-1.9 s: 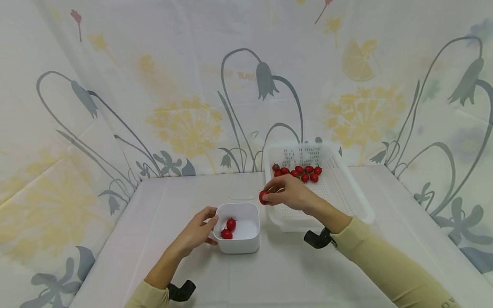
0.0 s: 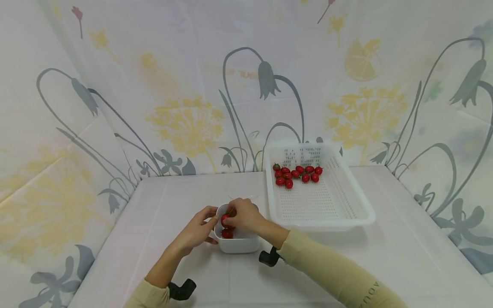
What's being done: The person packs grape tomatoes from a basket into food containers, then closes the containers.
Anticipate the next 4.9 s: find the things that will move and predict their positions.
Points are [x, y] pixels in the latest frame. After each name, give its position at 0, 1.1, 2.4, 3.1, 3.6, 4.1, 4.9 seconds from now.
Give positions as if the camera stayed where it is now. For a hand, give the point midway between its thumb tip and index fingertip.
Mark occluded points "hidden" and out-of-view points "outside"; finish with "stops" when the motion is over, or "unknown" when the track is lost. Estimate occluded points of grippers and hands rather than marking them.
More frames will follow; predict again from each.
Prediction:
right hand: [226, 218] [227, 224] [237, 209] [268, 198] [288, 188] [297, 180] [300, 178]

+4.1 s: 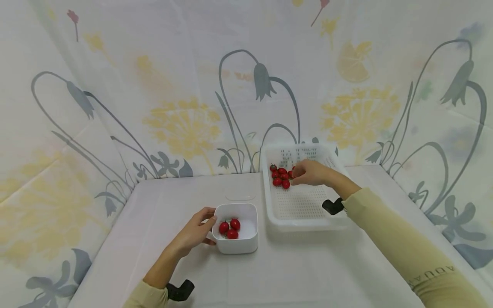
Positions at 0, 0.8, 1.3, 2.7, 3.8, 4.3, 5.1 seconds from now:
red grape tomato: [286, 184] [286, 184] [286, 184] [286, 190] [284, 190] [279, 195] [272, 194]
right hand: [293, 180] [297, 178] [291, 180] [286, 188] [284, 188] [280, 193] [274, 191]

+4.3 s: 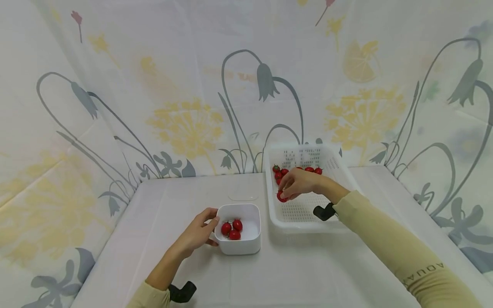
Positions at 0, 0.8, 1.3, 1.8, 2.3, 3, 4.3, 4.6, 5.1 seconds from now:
red grape tomato: [282, 196] [275, 195] [263, 202] [252, 212] [242, 219] [227, 229] [224, 236] [224, 238] hidden
right hand: [283, 194] [276, 193] [266, 199] [253, 210] [243, 216] [231, 226] [226, 237] stops

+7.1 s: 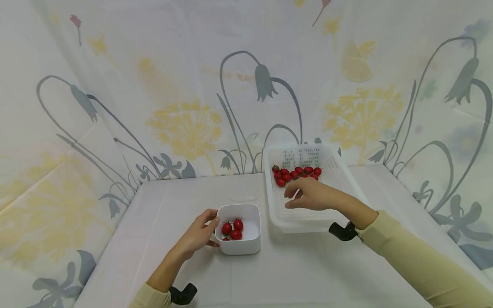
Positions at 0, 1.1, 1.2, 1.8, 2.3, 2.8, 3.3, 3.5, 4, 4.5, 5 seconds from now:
right hand: [287, 203] [316, 174] [316, 174] [314, 176] [314, 177] stops

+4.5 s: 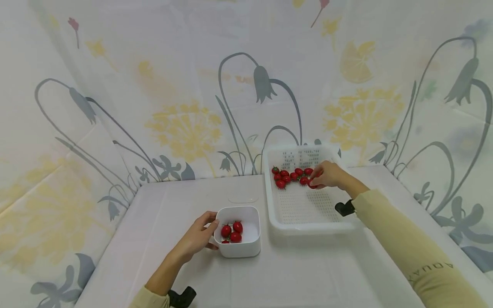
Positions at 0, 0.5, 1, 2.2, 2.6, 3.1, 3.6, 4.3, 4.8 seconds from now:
red grape tomato: [313, 184] [312, 185] [311, 187] [304, 191] [294, 197] [277, 203] [263, 208] [239, 222] [227, 231]
right hand: [311, 182] [312, 182] [311, 184] [304, 190] [296, 196] [278, 202] [264, 208] [240, 220] [230, 231]

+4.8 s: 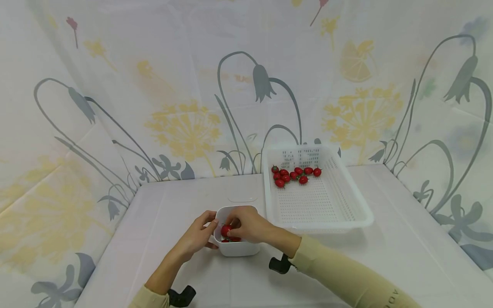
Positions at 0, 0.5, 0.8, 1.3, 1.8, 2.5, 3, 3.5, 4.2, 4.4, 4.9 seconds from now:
red grape tomato: [226, 230] [230, 229] [230, 230] [232, 229] [233, 229] [239, 232] [244, 235] stops
right hand: [229, 229] [229, 236] [230, 236] [230, 235] [231, 235] [233, 230] [257, 212] [276, 184] [300, 160] [304, 160] [306, 169]

